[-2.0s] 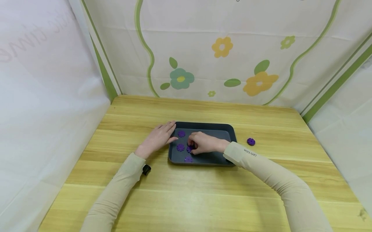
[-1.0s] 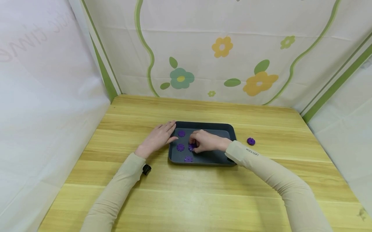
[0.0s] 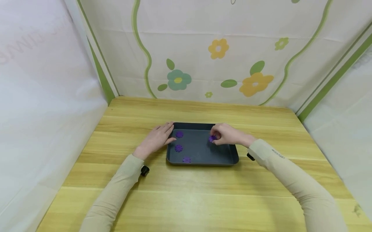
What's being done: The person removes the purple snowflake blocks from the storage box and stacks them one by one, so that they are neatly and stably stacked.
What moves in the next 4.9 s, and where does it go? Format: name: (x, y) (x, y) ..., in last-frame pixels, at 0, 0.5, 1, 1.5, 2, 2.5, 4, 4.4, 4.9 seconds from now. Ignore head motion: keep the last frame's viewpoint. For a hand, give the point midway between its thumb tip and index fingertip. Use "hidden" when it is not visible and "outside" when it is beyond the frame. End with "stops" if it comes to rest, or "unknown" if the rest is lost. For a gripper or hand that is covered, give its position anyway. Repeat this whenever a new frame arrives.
purple snowflake block: (212, 139) (222, 137) (234, 136) (244, 136) (247, 138) (247, 139) hidden hidden (248, 140)
right hand: (213, 140) (223, 139) (235, 137) (246, 138) (249, 140) (249, 141) (232, 139) (220, 142) (207, 146)

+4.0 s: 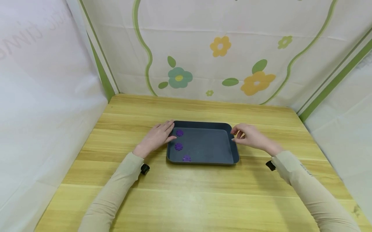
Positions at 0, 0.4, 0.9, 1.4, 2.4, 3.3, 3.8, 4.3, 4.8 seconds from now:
purple snowflake block: (187, 159) (187, 159) (187, 159) (187, 159) (187, 159) (187, 158) (186, 157) (186, 157) (192, 153)
right hand: (233, 138) (221, 142) (208, 146) (198, 151) (187, 159) (187, 159) (186, 159) (186, 159) (191, 155)

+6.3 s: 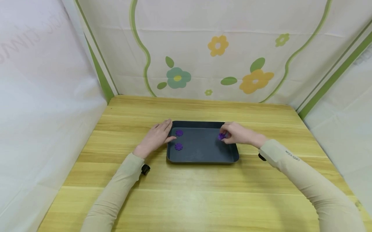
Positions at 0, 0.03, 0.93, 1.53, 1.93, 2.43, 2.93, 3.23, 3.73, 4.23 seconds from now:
purple snowflake block: (221, 137) (223, 136) (240, 132) (247, 135) (248, 136) stops
right hand: (222, 138) (223, 138) (242, 134) (249, 136) (251, 138) (251, 139) (251, 138) (248, 136) (235, 131) (214, 130)

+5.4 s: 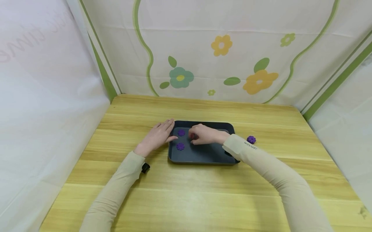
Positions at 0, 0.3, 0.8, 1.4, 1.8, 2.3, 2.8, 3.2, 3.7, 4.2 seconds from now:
purple snowflake block: (181, 147) (181, 147) (181, 147) (181, 146) (181, 146) (181, 147) (184, 146) (193, 140) (209, 135) (224, 131)
right hand: (190, 141) (186, 144) (182, 146) (181, 146) (181, 146) (181, 147) (184, 146) (194, 141) (210, 136) (227, 133)

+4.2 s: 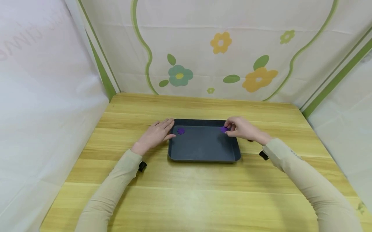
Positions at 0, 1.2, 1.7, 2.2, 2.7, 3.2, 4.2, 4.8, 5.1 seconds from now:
purple snowflake block: (224, 130) (250, 133) (251, 135) stops
right hand: (226, 131) (253, 136) (255, 137) (254, 137) (254, 136) (253, 139) (227, 126) (204, 127) (197, 129)

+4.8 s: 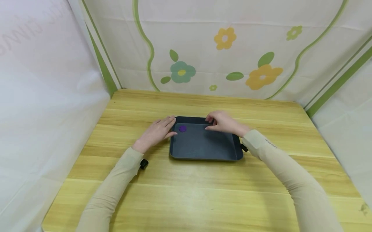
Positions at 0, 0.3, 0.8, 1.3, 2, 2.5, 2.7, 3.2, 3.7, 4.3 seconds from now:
purple snowflake block: (183, 129) (183, 129) (183, 129) (183, 129) (183, 129) (183, 129) (183, 129) (184, 130) (186, 131) (197, 131)
right hand: (206, 126) (199, 127) (191, 129) (186, 130) (183, 129) (183, 130) (184, 130) (184, 131) (186, 132) (197, 133)

